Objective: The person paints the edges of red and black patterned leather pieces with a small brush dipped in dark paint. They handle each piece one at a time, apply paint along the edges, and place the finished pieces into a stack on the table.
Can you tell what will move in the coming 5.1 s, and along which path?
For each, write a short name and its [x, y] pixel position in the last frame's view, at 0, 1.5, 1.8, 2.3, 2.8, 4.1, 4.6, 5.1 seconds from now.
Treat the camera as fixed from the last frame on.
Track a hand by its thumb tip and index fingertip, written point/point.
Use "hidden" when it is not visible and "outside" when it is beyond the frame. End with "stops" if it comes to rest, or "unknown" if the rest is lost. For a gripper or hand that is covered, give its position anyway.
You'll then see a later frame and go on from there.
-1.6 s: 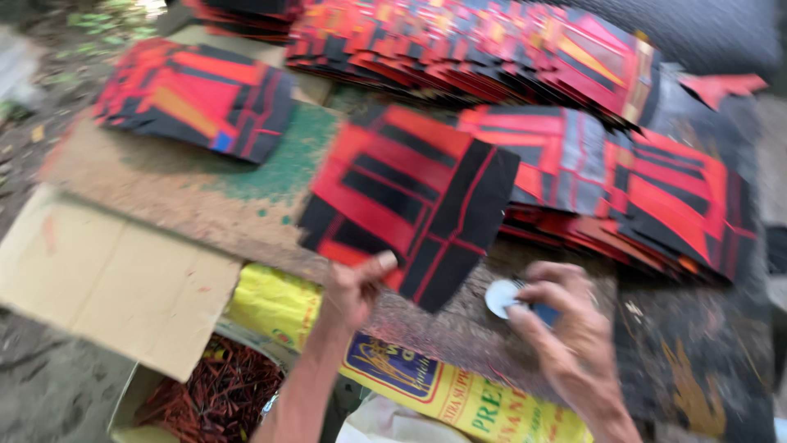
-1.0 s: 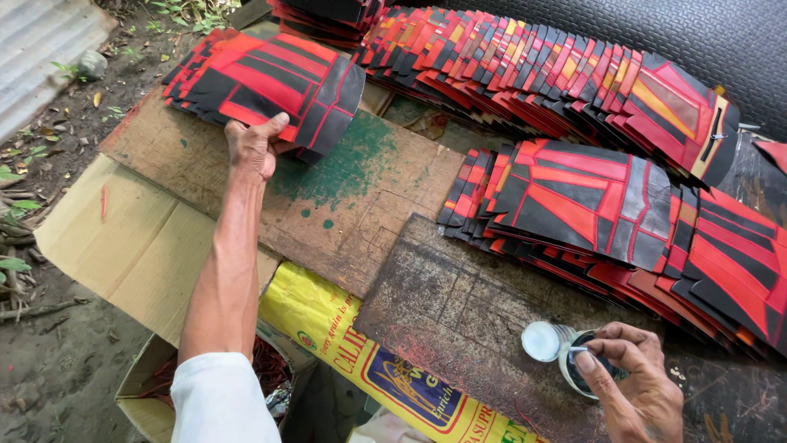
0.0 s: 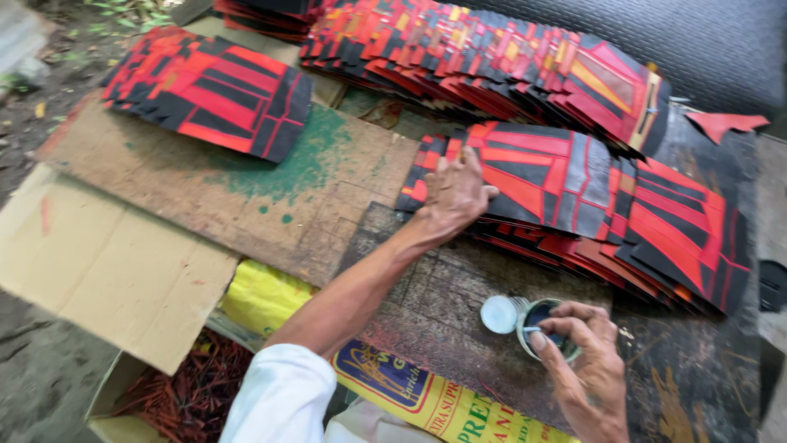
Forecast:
small blue paint applicator: [531, 330] [536, 284] [519, 268] [508, 279] [494, 295] [545, 264] [570, 254] [575, 252]
red and black leather piece with wedge pattern: [539, 178] [455, 189] [469, 216] [473, 222] [467, 234] [471, 262] [467, 275] [470, 275]
left hand: [498, 186]/[465, 154] [437, 229]/[446, 227] [445, 262]/[454, 259] [446, 265]/[457, 262] [437, 283]/[454, 278] [429, 315]/[437, 315] [423, 326]/[434, 324] [423, 327]/[443, 314]
right hand: [530, 341]/[539, 332] [544, 289]/[541, 281] [529, 272]/[526, 267] [507, 288]/[503, 288] [498, 299]/[496, 298] [551, 273]/[543, 269] [588, 258]/[571, 239] [592, 256]/[578, 239]

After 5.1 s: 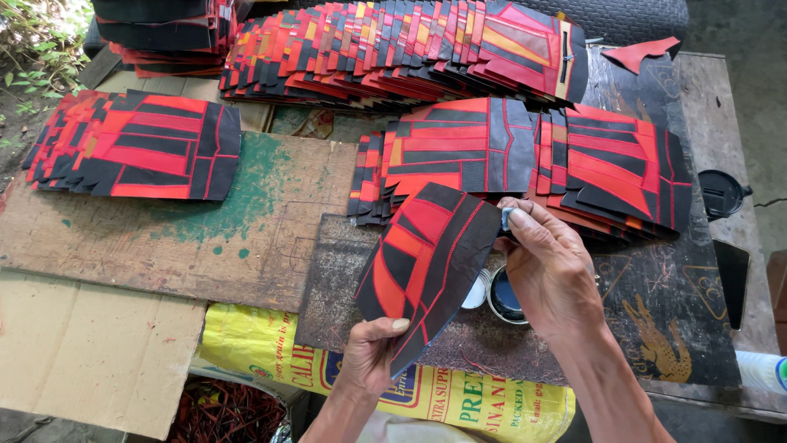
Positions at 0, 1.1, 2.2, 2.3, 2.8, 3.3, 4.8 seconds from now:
small blue paint applicator: [507, 218] [524, 275] [500, 293] [492, 289] hidden hidden [464, 271]
red and black leather piece with wedge pattern: [427, 262] [185, 134] [171, 152] stops
red and black leather piece with orange patch: [460, 145] [460, 145] [460, 145] [460, 145] [460, 145] [427, 162] [340, 196]
left hand: [397, 323]/[413, 305] [228, 180]/[210, 174] [144, 197]/[125, 193] [161, 202]/[129, 187] [433, 179]/[403, 149] [429, 177]/[397, 161] [371, 231]/[379, 222]
right hand: [522, 217]/[507, 204] [534, 280]/[535, 274] [507, 303]/[513, 291] [500, 298]/[503, 281] [482, 289]/[467, 283] [483, 293]/[467, 285] [462, 278]/[472, 269]

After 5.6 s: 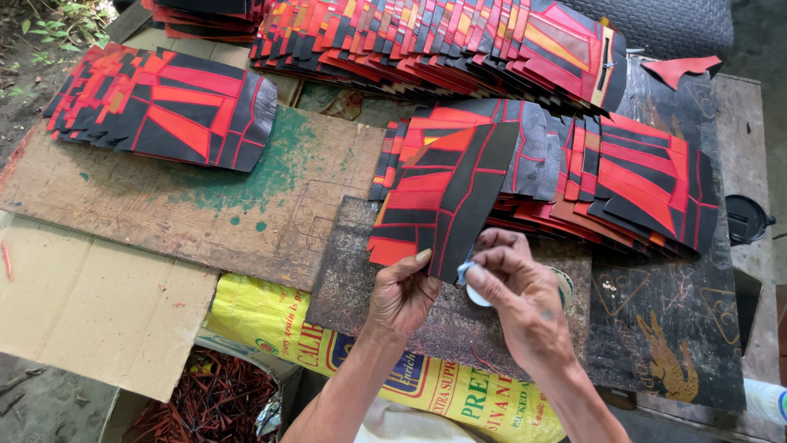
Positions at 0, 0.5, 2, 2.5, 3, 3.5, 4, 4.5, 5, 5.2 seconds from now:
small blue paint applicator: [465, 271] [473, 278] [538, 218] [542, 220] [548, 216] [521, 248] [507, 259] [566, 283] stops
red and black leather piece with orange patch: [443, 197] [442, 194] [459, 251] [455, 259] [453, 258] [455, 252] [459, 243] [168, 66] [192, 100] [194, 112]
left hand: [417, 250]/[425, 246] [415, 251]/[422, 246] [417, 302]/[441, 291] [410, 306]/[434, 284] [410, 306]/[431, 282] [412, 297]/[434, 282] [416, 288]/[434, 285] [202, 123]/[186, 103] [212, 136]/[206, 125] [214, 146]/[197, 132]
right hand: [472, 275]/[470, 269] [478, 289]/[478, 282] [548, 223]/[545, 216] [558, 226]/[543, 210] [567, 219]/[553, 202] [533, 252]/[525, 243] [519, 271]/[513, 263] [573, 289]/[575, 285] stops

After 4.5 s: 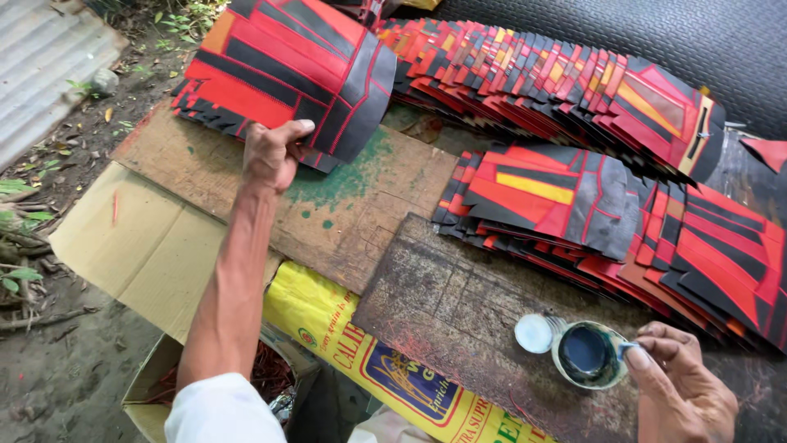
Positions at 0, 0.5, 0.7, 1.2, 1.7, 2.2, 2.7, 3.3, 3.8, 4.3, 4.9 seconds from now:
small blue paint applicator: [627, 348] [619, 349] [620, 350] [599, 356] [554, 328] hidden hidden hidden [558, 289] [538, 304] [543, 316]
red and black leather piece with orange patch: [295, 71] [298, 102] [296, 112] [301, 117] stops
red and black leather piece with yellow stripe: [553, 197] [553, 197] [553, 197] [553, 197] [553, 197] [552, 192] [476, 172] [460, 195] [492, 221] [511, 236] [514, 233]
left hand: [306, 123]/[297, 104] [304, 135]/[301, 125] [302, 145]/[291, 130] [292, 144]/[277, 143] [426, 183]/[415, 162] [506, 201]/[466, 154] [419, 164]/[420, 151] [456, 220]/[461, 212] [468, 269]/[483, 265] [481, 280]/[498, 278] [479, 279]/[500, 276]
right hand: [634, 357]/[636, 353] [632, 352]/[635, 349] [628, 354]/[630, 353] [607, 360]/[609, 352] [563, 343]/[565, 331] [549, 343]/[537, 329] [549, 342]/[548, 327] [544, 335]/[543, 324] [570, 294]/[566, 288] [540, 311]/[538, 306] [549, 326]/[545, 323]

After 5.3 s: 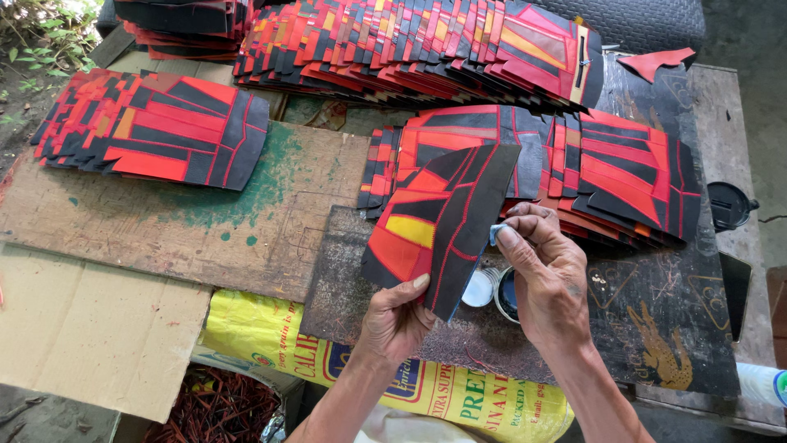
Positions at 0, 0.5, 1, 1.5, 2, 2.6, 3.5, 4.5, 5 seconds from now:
small blue paint applicator: [497, 233] [508, 227] [517, 225] [516, 226] [532, 213] [490, 272] [531, 279] hidden hidden
red and black leather piece with yellow stripe: [440, 228] [450, 242] [444, 250] [445, 252] [445, 255] [407, 192] [189, 133] [201, 135] [201, 135]
red and black leather piece with brown stripe: [467, 133] [467, 133] [467, 133] [467, 133] [467, 133] [467, 133] [467, 133] [467, 133] [450, 162]
left hand: [416, 274]/[434, 264] [418, 291]/[439, 278] [412, 301]/[430, 264] [410, 306]/[431, 271] [410, 305]/[431, 271] [381, 254]/[387, 230] [212, 162]/[201, 152] [435, 187]/[408, 167] [444, 188]/[399, 157]
right hand: [505, 239]/[499, 234] [518, 231]/[513, 227] [528, 231]/[525, 225] [531, 227]/[526, 213] [549, 215]/[541, 201] [498, 289]/[503, 274] [538, 282]/[541, 275] [488, 293]/[474, 282] [488, 292]/[478, 284]

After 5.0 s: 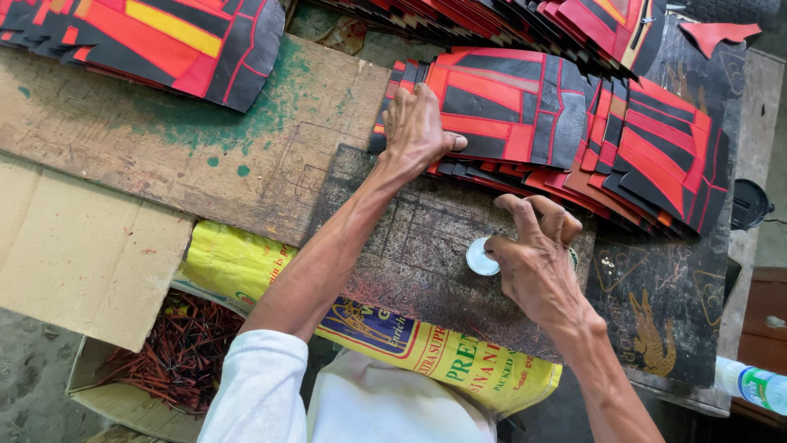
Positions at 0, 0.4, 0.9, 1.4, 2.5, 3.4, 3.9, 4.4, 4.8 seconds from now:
small blue paint applicator: hidden hidden hidden [496, 236] [510, 220] [531, 207] [567, 183] [559, 198] [610, 161]
red and black leather piece with brown stripe: [504, 108] [515, 86] [432, 86] [480, 77] [577, 144] [595, 166] [586, 197] [596, 213] [590, 224]
left hand: [466, 142]/[420, 98] [455, 122]/[439, 93] [389, 126]/[394, 122] [397, 149]/[411, 136] [430, 210]/[446, 207] [433, 219]/[455, 211] [425, 243]/[436, 243] [422, 250]/[442, 246] [412, 257]/[423, 260]
right hand: [499, 263]/[490, 252] [494, 264]/[492, 248] [498, 265]/[490, 254] [498, 245]/[506, 234] [516, 227]/[510, 224] [543, 210]/[542, 207] [571, 197]/[564, 192] [575, 198]/[569, 195] [624, 175]/[625, 159]

